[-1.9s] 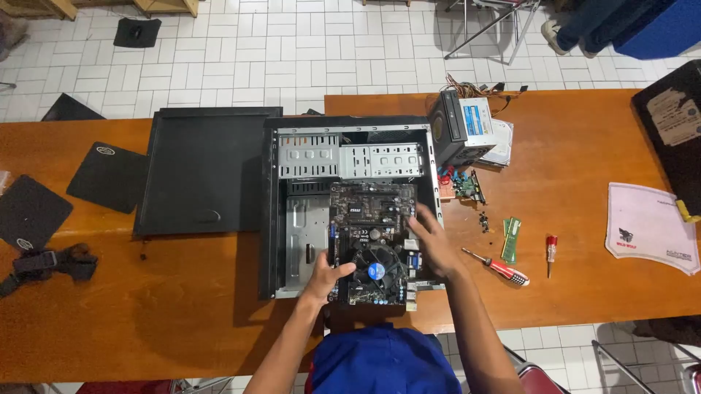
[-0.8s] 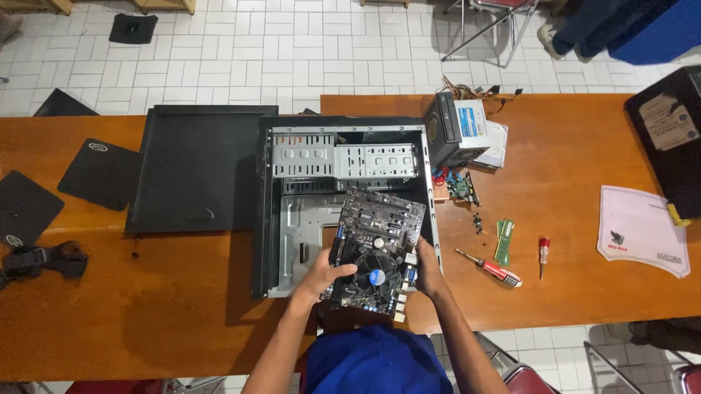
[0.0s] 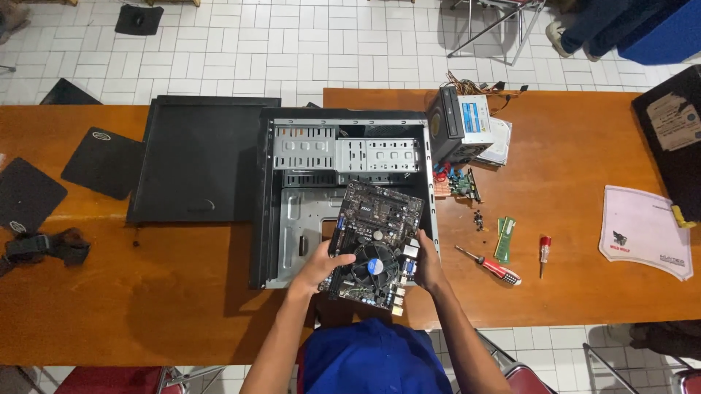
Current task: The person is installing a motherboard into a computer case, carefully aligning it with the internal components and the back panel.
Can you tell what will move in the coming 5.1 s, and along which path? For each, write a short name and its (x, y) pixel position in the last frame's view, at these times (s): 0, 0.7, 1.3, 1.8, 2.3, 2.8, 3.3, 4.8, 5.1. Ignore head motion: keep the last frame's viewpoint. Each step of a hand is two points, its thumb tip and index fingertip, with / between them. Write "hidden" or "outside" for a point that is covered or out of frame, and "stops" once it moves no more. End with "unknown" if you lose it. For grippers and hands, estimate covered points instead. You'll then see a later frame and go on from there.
black motherboard with CPU fan: (372, 245) (366, 223) stops
left hand: (358, 257)/(358, 247) (290, 232)/(326, 226) (315, 242)/(316, 244) (314, 232)/(319, 237) (311, 234)/(314, 244) (311, 234)/(316, 246) (311, 235)/(317, 248) (315, 237)/(315, 243) (313, 242)/(312, 244)
right hand: (425, 228)/(419, 227) (396, 255)/(397, 244) (384, 262)/(388, 247) stops

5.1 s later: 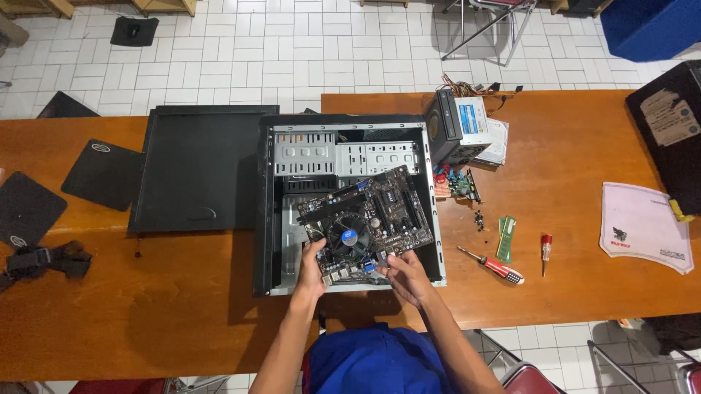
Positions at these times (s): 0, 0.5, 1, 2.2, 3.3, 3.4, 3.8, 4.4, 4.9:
left hand: (315, 246)/(314, 248) (319, 239)/(319, 243) (323, 243)/(319, 247) (323, 250)/(322, 248) (325, 249)/(323, 240) (326, 247)/(323, 240) (330, 244)/(323, 243) (315, 248)/(314, 246) (322, 244)/(305, 252)
right hand: (390, 264)/(392, 248) (391, 258)/(392, 244) (392, 256)/(394, 239) (393, 254)/(395, 235) (395, 251)/(395, 235) (395, 251)/(395, 235) (395, 251)/(395, 236) (415, 241)/(423, 230) (399, 244)/(384, 251)

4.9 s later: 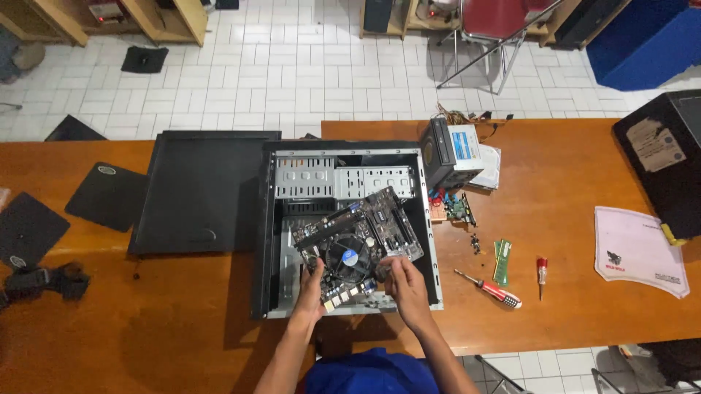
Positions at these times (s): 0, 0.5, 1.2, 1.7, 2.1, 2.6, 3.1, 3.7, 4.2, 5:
black motherboard with CPU fan: (358, 246) (354, 240) (354, 238) (351, 237) (354, 237) (353, 231) (376, 224) (375, 232) (388, 247) (392, 249)
left hand: (320, 260)/(303, 268) (308, 259)/(312, 259) (312, 251)/(308, 257) (301, 257)/(304, 256) (305, 255)/(308, 255) (321, 249)/(308, 261) (342, 251)/(334, 257) (351, 249)/(336, 243) (353, 260)/(328, 255) (357, 255)/(329, 243)
right hand: (395, 261)/(380, 268) (404, 248)/(381, 255) (396, 248)/(376, 254) (405, 243)/(381, 253) (390, 250)/(369, 248) (370, 267)/(371, 261) (390, 261)/(398, 262) (396, 268)/(401, 271) (409, 256)/(455, 208) (440, 249)/(456, 227)

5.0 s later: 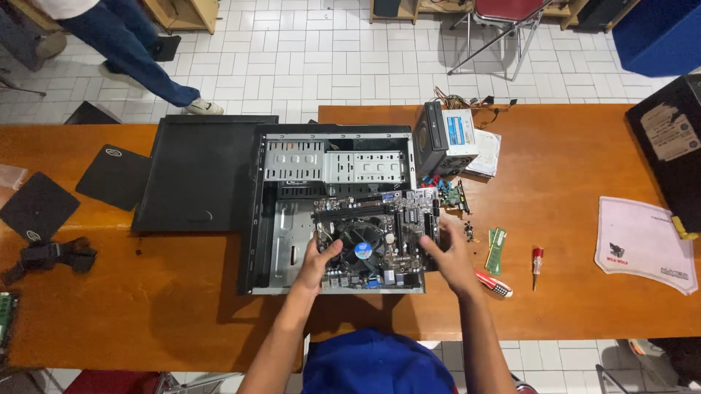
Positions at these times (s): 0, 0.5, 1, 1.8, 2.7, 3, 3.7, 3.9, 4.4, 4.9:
black motherboard with CPU fan: (377, 239) (384, 223) (373, 227) (355, 242) (355, 249) (358, 249) (354, 248) (352, 250) (358, 251) (367, 267)
green RAM stick: (495, 251) (495, 251) (495, 251) (495, 251) (495, 251) (495, 251) (496, 249) (496, 249) (512, 230) (425, 226)
left hand: (342, 243)/(318, 231) (320, 240)/(337, 244) (347, 237)/(319, 234) (327, 235)/(316, 221) (319, 253)/(311, 241) (318, 254)/(310, 242) (315, 244)/(307, 244) (317, 242)/(302, 243) (327, 238)/(305, 239) (346, 253)/(322, 236)
right hand: (421, 239)/(441, 218) (431, 245)/(433, 233) (415, 260)/(424, 242) (408, 264)/(404, 254) (421, 264)/(405, 258) (417, 262)/(401, 255) (496, 249)/(504, 250) (485, 255)/(503, 259) (501, 234)/(513, 233) (410, 228)/(414, 218)

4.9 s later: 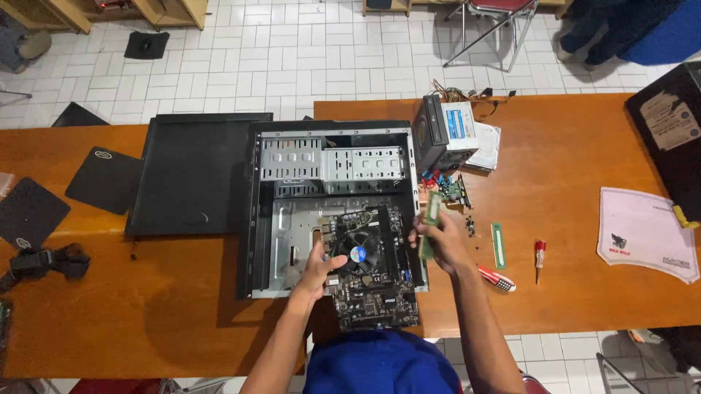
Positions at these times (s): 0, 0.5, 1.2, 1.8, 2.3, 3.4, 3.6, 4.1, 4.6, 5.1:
black motherboard with CPU fan: (370, 267) (372, 269) (361, 252) (367, 261) (368, 265) (369, 267) (369, 267) (368, 267) (367, 263) (369, 280)
green RAM stick: (429, 224) (405, 205) (403, 241) (423, 231) (398, 239) (394, 239) (394, 239) (388, 239) (385, 237) (378, 256)
left hand: (349, 254)/(323, 237) (365, 256)/(334, 229) (344, 242)/(316, 227) (352, 252)/(327, 229) (359, 252)/(332, 225) (362, 253)/(331, 227) (360, 255)/(331, 226) (366, 251)/(331, 227) (350, 256)/(335, 233) (331, 269)/(334, 253)
right hand: (414, 227)/(418, 217) (385, 213)/(396, 217) (387, 254)/(399, 248) (418, 225)/(420, 215) (393, 238)/(402, 234) (390, 239)/(398, 235) (389, 240)/(398, 235) (388, 233)/(388, 236) (399, 254)/(406, 232) (389, 292)/(394, 257)

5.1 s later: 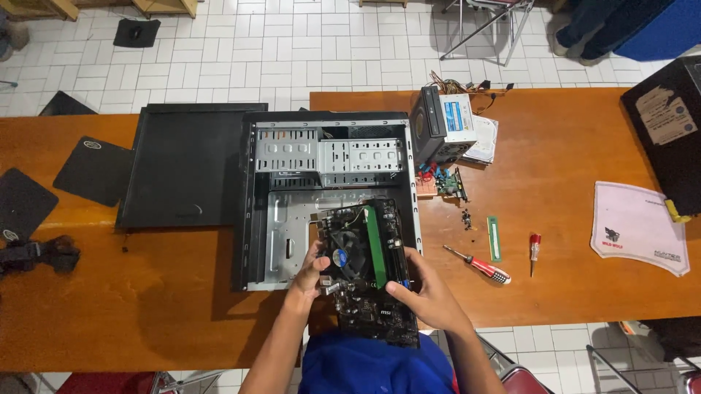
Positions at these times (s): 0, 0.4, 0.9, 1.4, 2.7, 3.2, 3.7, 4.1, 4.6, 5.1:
green RAM stick: (376, 247) (394, 251) (398, 252) (393, 252) stops
left hand: (328, 261)/(331, 244) (348, 274)/(345, 240) (351, 278)/(345, 244) (343, 272)/(333, 242) (353, 272)/(338, 247) (356, 264)/(337, 228) (362, 250)/(331, 222) (356, 254)/(327, 224) (349, 252)/(323, 228) (349, 252)/(324, 227)
right hand: (387, 283)/(393, 248) (392, 268)/(398, 243) (395, 270)/(399, 245) (392, 283)/(396, 249) (403, 269)/(396, 258) (397, 227)/(398, 218) (397, 220)/(398, 225) (396, 222)/(398, 223) (386, 219)/(384, 215) (387, 219)/(401, 212)

